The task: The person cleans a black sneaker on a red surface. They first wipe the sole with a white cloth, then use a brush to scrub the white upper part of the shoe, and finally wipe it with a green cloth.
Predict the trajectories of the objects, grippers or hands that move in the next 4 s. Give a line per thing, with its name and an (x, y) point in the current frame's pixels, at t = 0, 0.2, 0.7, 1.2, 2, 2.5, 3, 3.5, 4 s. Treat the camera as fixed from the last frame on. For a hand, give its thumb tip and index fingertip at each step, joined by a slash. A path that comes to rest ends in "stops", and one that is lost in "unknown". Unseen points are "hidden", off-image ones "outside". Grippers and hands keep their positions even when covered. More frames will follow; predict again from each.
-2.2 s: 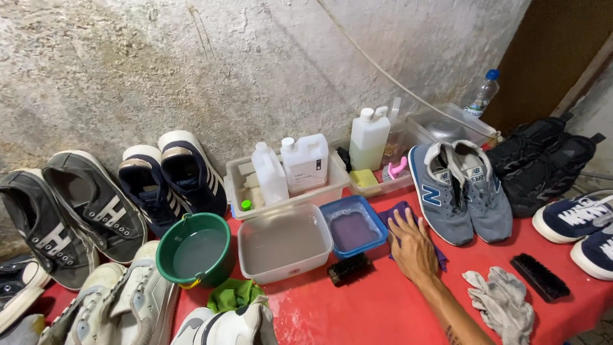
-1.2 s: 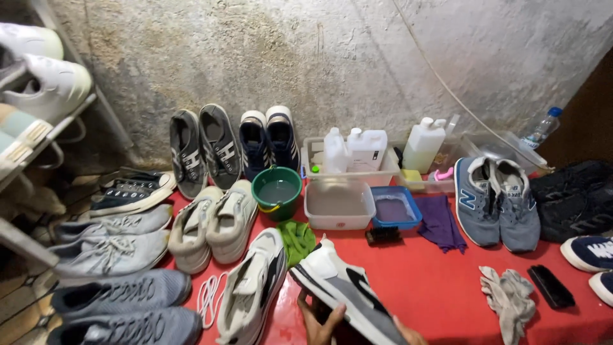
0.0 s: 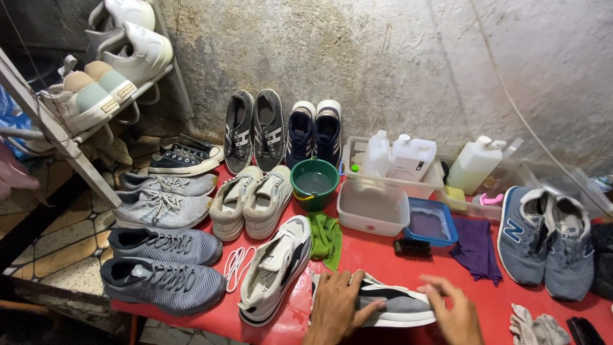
white, grey and black sneaker: (375, 302) (375, 303) (375, 310) (378, 302) (381, 303) (379, 297) (379, 293) (376, 290) (376, 296)
large black shoe brush: (584, 333) (584, 333) (584, 333) (591, 338) (500, 243) (430, 216) (442, 199) (446, 208) (441, 221)
left hand: (386, 301)/(362, 276) (386, 303)/(361, 279) (386, 317)/(364, 279) (383, 299)/(363, 274) (381, 299)/(360, 273) (383, 298)/(358, 275) (383, 294)/(356, 276) stops
right hand: (429, 288)/(418, 279) (417, 261)/(411, 250) (374, 256)/(369, 246) (568, 334)/outside (499, 240)/(505, 229) (430, 223)/(427, 207) (439, 209)/(439, 193) (444, 211)/(451, 195) (438, 228)/(444, 209)

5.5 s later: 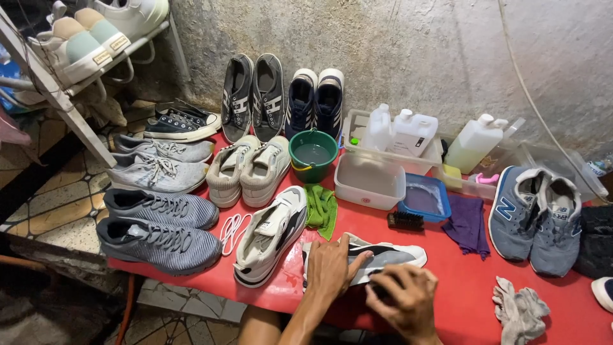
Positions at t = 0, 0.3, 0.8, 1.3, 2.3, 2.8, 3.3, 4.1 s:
large black shoe brush: (389, 289) (402, 281) (393, 280) (393, 281) (384, 287) (379, 285) (384, 291) (411, 286)
right hand: (374, 282)/(378, 275) (382, 274)/(388, 270) (373, 276)/(380, 271) (371, 275)/(376, 270) (369, 281)/(373, 273) (364, 280)/(371, 271) (369, 282)/(374, 274) (394, 277)/(400, 268)

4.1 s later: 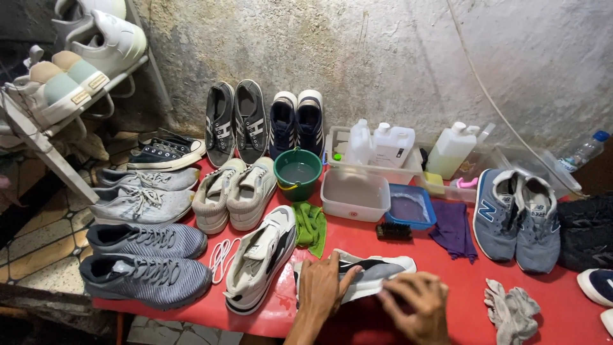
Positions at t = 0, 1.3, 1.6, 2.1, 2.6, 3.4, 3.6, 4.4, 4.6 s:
large black shoe brush: (402, 298) (437, 272) (444, 269) (447, 269) (420, 280) (405, 285) (410, 283) (378, 300) (389, 293)
left hand: (361, 267)/(338, 258) (359, 266)/(336, 258) (359, 265)/(336, 259) (358, 267)/(338, 259) (361, 269)/(339, 263) (359, 268)/(339, 262) (359, 268)/(339, 262) (349, 260)/(339, 260) (346, 259)/(339, 261)
right hand: (385, 290)/(389, 280) (416, 270)/(418, 265) (420, 263)/(422, 259) (424, 265)/(426, 263) (403, 274)/(406, 268) (388, 280)/(391, 276) (388, 274)/(394, 270) (361, 285)/(369, 281) (367, 280)/(377, 274)

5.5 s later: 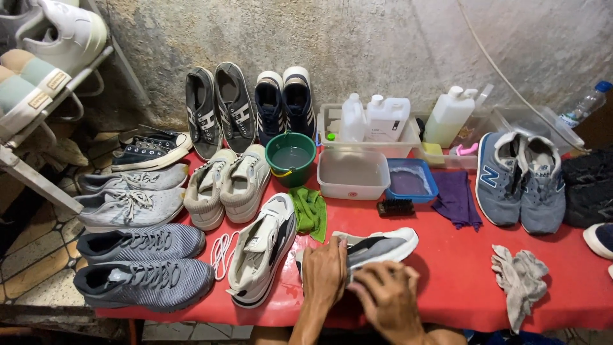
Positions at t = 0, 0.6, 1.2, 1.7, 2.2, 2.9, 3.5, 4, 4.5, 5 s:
large black shoe brush: (374, 287) (397, 280) (411, 272) (419, 268) (412, 269) (435, 241) (440, 243) (421, 253) (398, 266) (398, 269)
right hand: (353, 284)/(357, 272) (369, 274)/(375, 265) (384, 263)/(389, 259) (397, 263)/(401, 256) (396, 258)/(399, 258) (416, 236)/(421, 241) (417, 240)/(422, 243) (400, 249)/(406, 251) (382, 256)/(390, 260) (386, 255)/(391, 258)

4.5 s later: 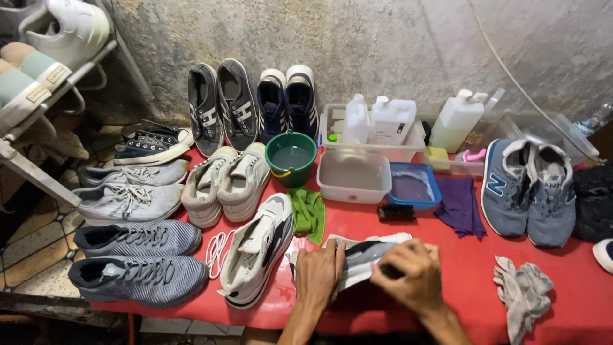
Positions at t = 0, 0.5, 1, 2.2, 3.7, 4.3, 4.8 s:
large black shoe brush: (394, 269) (393, 272) (399, 270) (438, 238) (383, 285) (403, 271) (429, 239)
right hand: (378, 258)/(386, 262) (381, 257)/(386, 261) (387, 255)/(390, 261) (414, 236)/(417, 243) (367, 270)/(375, 276) (385, 260)/(393, 261) (404, 235)/(411, 238)

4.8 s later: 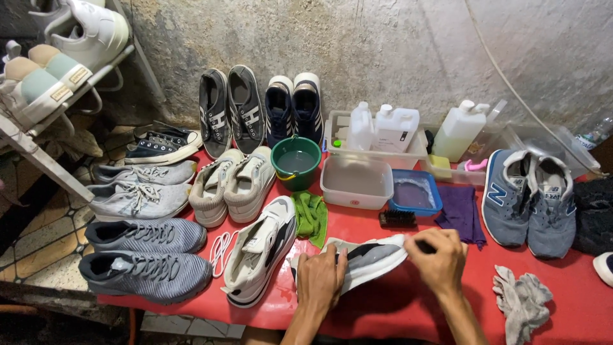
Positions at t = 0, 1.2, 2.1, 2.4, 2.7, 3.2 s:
large black shoe brush: (427, 246) (378, 284) (360, 287) (359, 288) (361, 288) (367, 286)
left hand: (346, 251)/(336, 251) (346, 251)/(331, 256) (331, 252)/(329, 251) (330, 252)/(330, 252) (329, 251)/(329, 251) (333, 255)/(333, 250)
right hand: (403, 242)/(409, 245) (357, 277)/(366, 272) (341, 286)/(349, 276) (341, 280)/(349, 273) (341, 286)/(347, 272) (349, 277)/(356, 267)

